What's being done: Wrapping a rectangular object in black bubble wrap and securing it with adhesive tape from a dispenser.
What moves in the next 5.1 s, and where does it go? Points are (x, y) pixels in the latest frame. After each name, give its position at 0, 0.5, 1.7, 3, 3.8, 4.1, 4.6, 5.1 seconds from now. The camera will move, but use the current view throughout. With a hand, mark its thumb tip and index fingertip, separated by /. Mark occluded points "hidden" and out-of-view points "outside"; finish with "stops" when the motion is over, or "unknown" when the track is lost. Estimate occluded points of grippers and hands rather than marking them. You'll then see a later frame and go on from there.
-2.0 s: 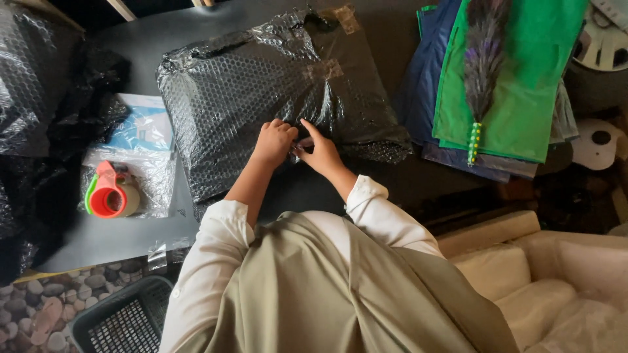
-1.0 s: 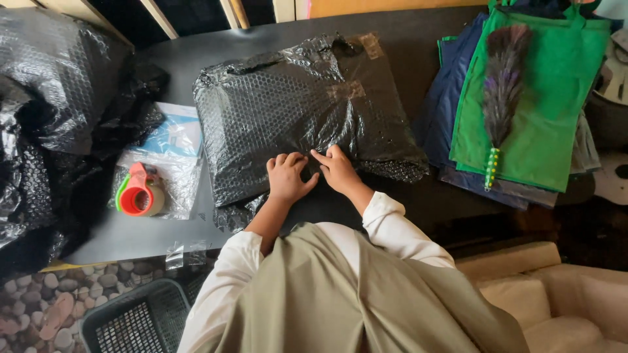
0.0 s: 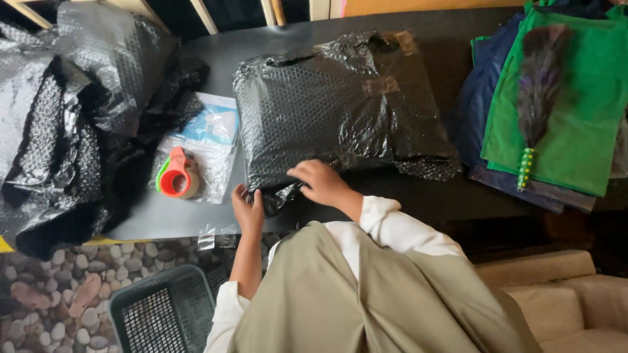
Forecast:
left hand: (258, 191)/(240, 186) (257, 195)/(251, 195) (278, 209)/(283, 206) (282, 189)/(284, 188) (282, 183)/(282, 180) (280, 187)/(279, 183) (283, 188)/(278, 187) (281, 181)/(274, 185)
right hand: (302, 188)/(288, 171) (288, 191)/(285, 193) (304, 220)/(297, 199) (298, 176)/(299, 182) (291, 176)/(288, 170) (297, 184)/(294, 179) (295, 182)/(300, 185) (293, 181)/(294, 171)

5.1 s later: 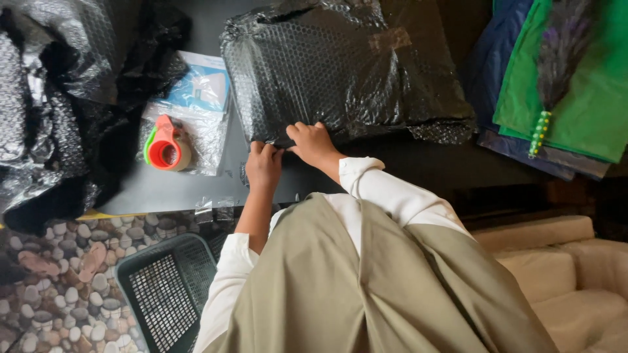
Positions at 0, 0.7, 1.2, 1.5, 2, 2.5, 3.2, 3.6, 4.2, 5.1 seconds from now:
black bubble-wrapped package: (341, 69) (341, 71) (343, 66) (348, 68) (344, 68) (343, 66) (341, 68) (343, 68) (346, 69) (328, 67)
strip of clear tape: (203, 211) (205, 209) (219, 213) (245, 200) (279, 156) (279, 153) (276, 153) (273, 154) hidden hidden
left hand: (280, 150)/(273, 154) (203, 212)/(206, 217) (205, 217)/(207, 219) (240, 201)/(240, 203) (278, 165)/(274, 161) (274, 154)/(268, 145) (270, 145)/(259, 139) (273, 143)/(248, 137) (275, 159)/(251, 136) (403, 152)/(417, 145)
right hand: (293, 149)/(294, 139) (292, 146)/(296, 137) (292, 146)/(296, 135) (292, 147)/(296, 136) (293, 147)/(298, 136) (294, 147)/(298, 136) (288, 153)/(293, 132) (279, 152)/(291, 132) (285, 164)/(291, 134) (443, 149)/(454, 145)

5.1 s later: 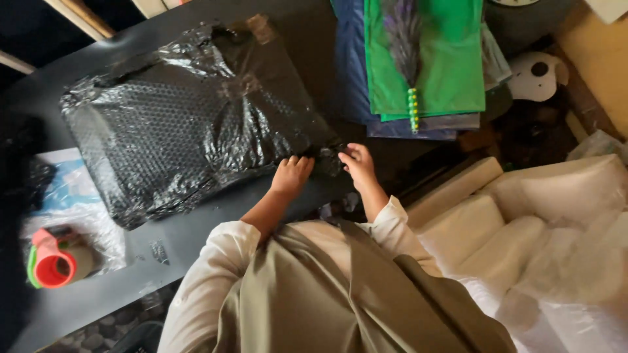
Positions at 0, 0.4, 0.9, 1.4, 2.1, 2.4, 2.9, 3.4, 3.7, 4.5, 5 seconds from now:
black bubble-wrapped package: (196, 120) (195, 119) (196, 114) (193, 113) (189, 114) (193, 117) (206, 114) (212, 119) (207, 117) (189, 114) (196, 110)
strip of clear tape: (149, 291) (149, 291) (149, 291) (149, 291) (149, 291) (154, 291) (161, 292) (155, 288) (195, 263) (301, 141) hidden
left hand: (304, 170)/(313, 160) (309, 173)/(311, 170) (315, 158)/(312, 160) (310, 149)/(303, 132) (294, 134)/(284, 128) (150, 235)/(143, 236) (150, 310)/(159, 310) (154, 299)/(154, 305) (184, 275)/(183, 274) (295, 149)/(289, 124) (295, 150)/(288, 126)
right hand: (339, 154)/(349, 145) (326, 157)/(331, 148) (314, 173)/(311, 148) (314, 143)/(315, 139) (307, 131)/(316, 131) (308, 129)/(314, 128) (315, 124)/(324, 121) (314, 124)/(324, 123) (315, 125)/(324, 123) (303, 134)/(310, 131) (304, 132)/(315, 124)

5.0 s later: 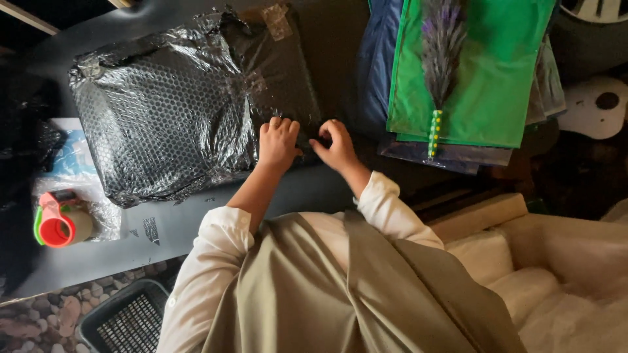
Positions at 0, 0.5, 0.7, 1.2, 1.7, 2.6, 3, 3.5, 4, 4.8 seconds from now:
black bubble-wrapped package: (198, 106) (198, 107) (198, 107) (200, 106) (200, 111) (189, 141) stops
feather duster with green handle: (441, 64) (441, 64) (441, 64) (443, 46) (330, 46) (141, 178) (123, 146) (130, 174) (137, 159) (189, 130)
left hand: (298, 156)/(293, 131) (305, 152)/(296, 132) (301, 151)/(292, 132) (117, 176)/(88, 180) (132, 186)/(122, 194) (125, 232)/(113, 227) (145, 234)/(81, 226) (157, 224)/(105, 212) (157, 225)/(102, 212) (173, 209)/(130, 185)
right hand: (309, 142)/(321, 135) (303, 147)/(298, 128) (304, 148)/(299, 128) (422, 132)/(446, 121) (323, 127)/(332, 123) (235, 200)/(221, 185) (216, 176)/(205, 162) (217, 183)/(206, 171) (234, 181)/(224, 168) (303, 183)/(295, 167)

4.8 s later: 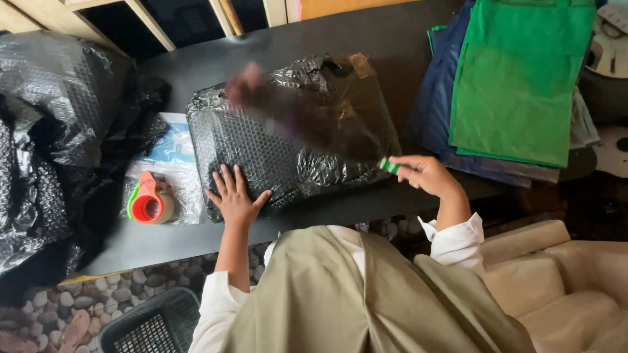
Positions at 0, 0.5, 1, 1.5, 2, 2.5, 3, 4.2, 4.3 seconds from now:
feather duster with green handle: (304, 120) (326, 98) (360, 89) (411, 98) (404, 92) (394, 93) (428, 104) stops
left hand: (269, 192)/(236, 166) (269, 192)/(235, 166) (269, 192)/(236, 166) (269, 192)/(236, 166) (269, 191)/(236, 166) (264, 189)/(236, 167) (212, 200)/(202, 200) (229, 192)/(201, 181) (228, 192)/(199, 180)
right hand: (400, 170)/(393, 157) (403, 163)/(397, 150) (419, 166)/(417, 152) (443, 172)/(442, 159) (440, 168)/(439, 157) (442, 169)/(443, 158) (401, 154)/(407, 150) (425, 143)/(446, 129) (435, 160)/(459, 148)

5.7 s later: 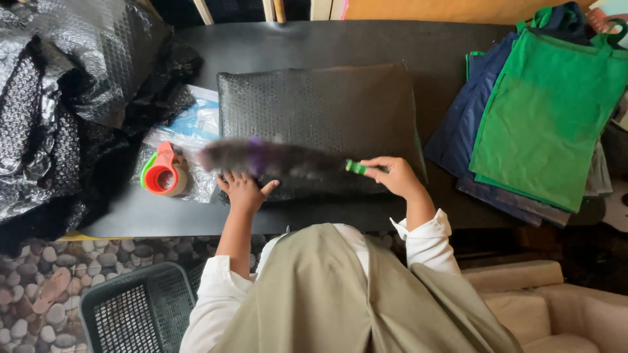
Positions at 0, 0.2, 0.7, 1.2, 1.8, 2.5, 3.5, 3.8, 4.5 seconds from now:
feather duster with green handle: (285, 159) (316, 94) (307, 101) (325, 126) (343, 124) (390, 96) (357, 165) (436, 106) (503, 112)
left hand: (278, 184)/(245, 173) (278, 185)/(241, 153) stops
right hand: (367, 173)/(363, 164) (373, 151)/(372, 142) (371, 151)/(371, 144) (402, 164)/(400, 158) (416, 166)/(413, 160) (428, 156)/(427, 148) (440, 195)/(437, 186) (463, 176)/(466, 168) (498, 178)/(510, 167)

